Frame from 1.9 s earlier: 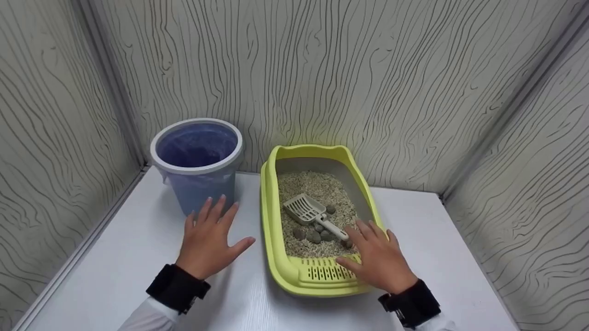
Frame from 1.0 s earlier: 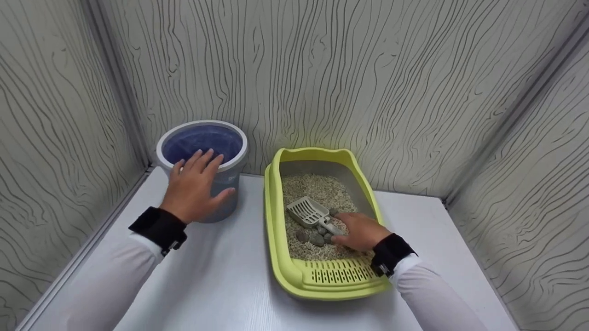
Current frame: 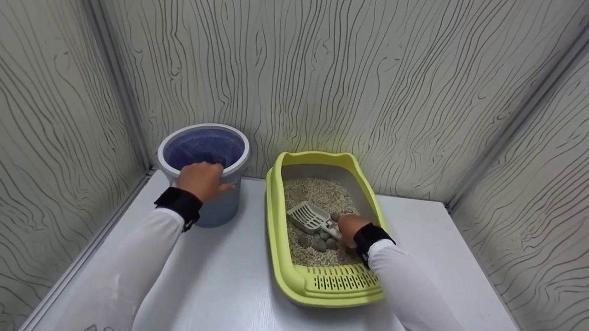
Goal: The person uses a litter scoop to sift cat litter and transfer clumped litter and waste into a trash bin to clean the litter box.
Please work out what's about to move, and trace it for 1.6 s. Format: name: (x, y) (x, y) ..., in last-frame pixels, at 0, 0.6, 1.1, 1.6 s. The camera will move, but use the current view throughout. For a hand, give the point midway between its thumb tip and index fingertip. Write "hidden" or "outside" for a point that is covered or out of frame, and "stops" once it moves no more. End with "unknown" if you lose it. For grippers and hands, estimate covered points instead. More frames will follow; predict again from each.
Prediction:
blue trash bin with white rim: (205, 173) (209, 174) (224, 184) hidden
white slotted litter scoop: (313, 220) (317, 218) (334, 205) hidden
left hand: (232, 193) (234, 191) (242, 207) unknown
right hand: (349, 250) (344, 238) (362, 223) unknown

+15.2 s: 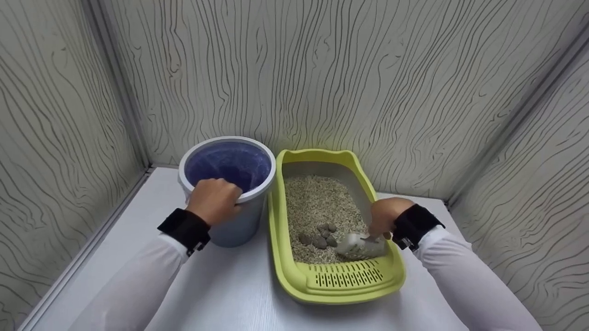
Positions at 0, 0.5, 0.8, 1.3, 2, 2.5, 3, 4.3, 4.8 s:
white slotted litter scoop: (357, 245) (359, 243) (360, 239) (352, 226) (332, 208) (326, 199) (321, 190) (337, 182) (331, 193)
gray litter clump: hidden hidden (349, 229) (342, 218) (323, 200) (320, 192) (316, 184) (327, 185) (322, 194)
right hand: (388, 244) (385, 238) (384, 238) (377, 236) (353, 225) unknown

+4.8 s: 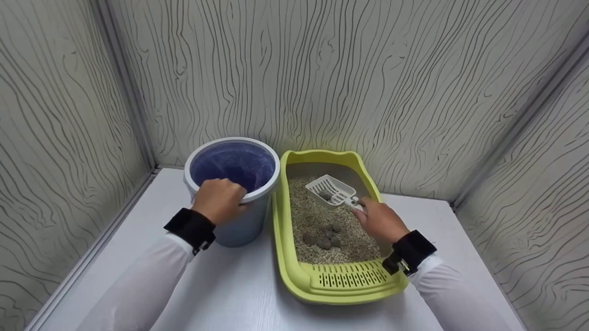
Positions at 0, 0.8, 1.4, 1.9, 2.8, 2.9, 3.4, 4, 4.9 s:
white slotted litter scoop: (335, 193) (337, 191) (338, 191) (340, 180) (309, 138) (295, 137) (263, 150) (262, 145) (313, 141)
gray litter clump: (326, 195) (328, 194) (329, 193) (331, 182) (298, 141) (286, 142) (256, 157) hidden hidden
right hand: (363, 219) (362, 216) (364, 215) (369, 204) (335, 164) (323, 163) (297, 167) (298, 161) (342, 171)

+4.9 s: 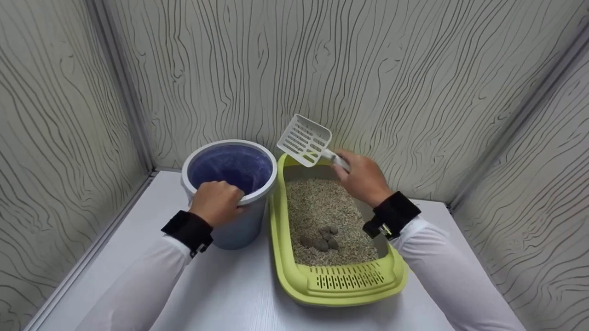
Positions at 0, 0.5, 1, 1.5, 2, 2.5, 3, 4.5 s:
white slotted litter scoop: (309, 143) (344, 172) (355, 206) (359, 229) (356, 231) (346, 219) (335, 211) (325, 193)
gray litter clump: (332, 231) (332, 231) (332, 231) (332, 231) (332, 231) (327, 219) (319, 212) hidden
right hand: (338, 172) (373, 194) (385, 223) (385, 239) (382, 242) (366, 234) (352, 228) (347, 216)

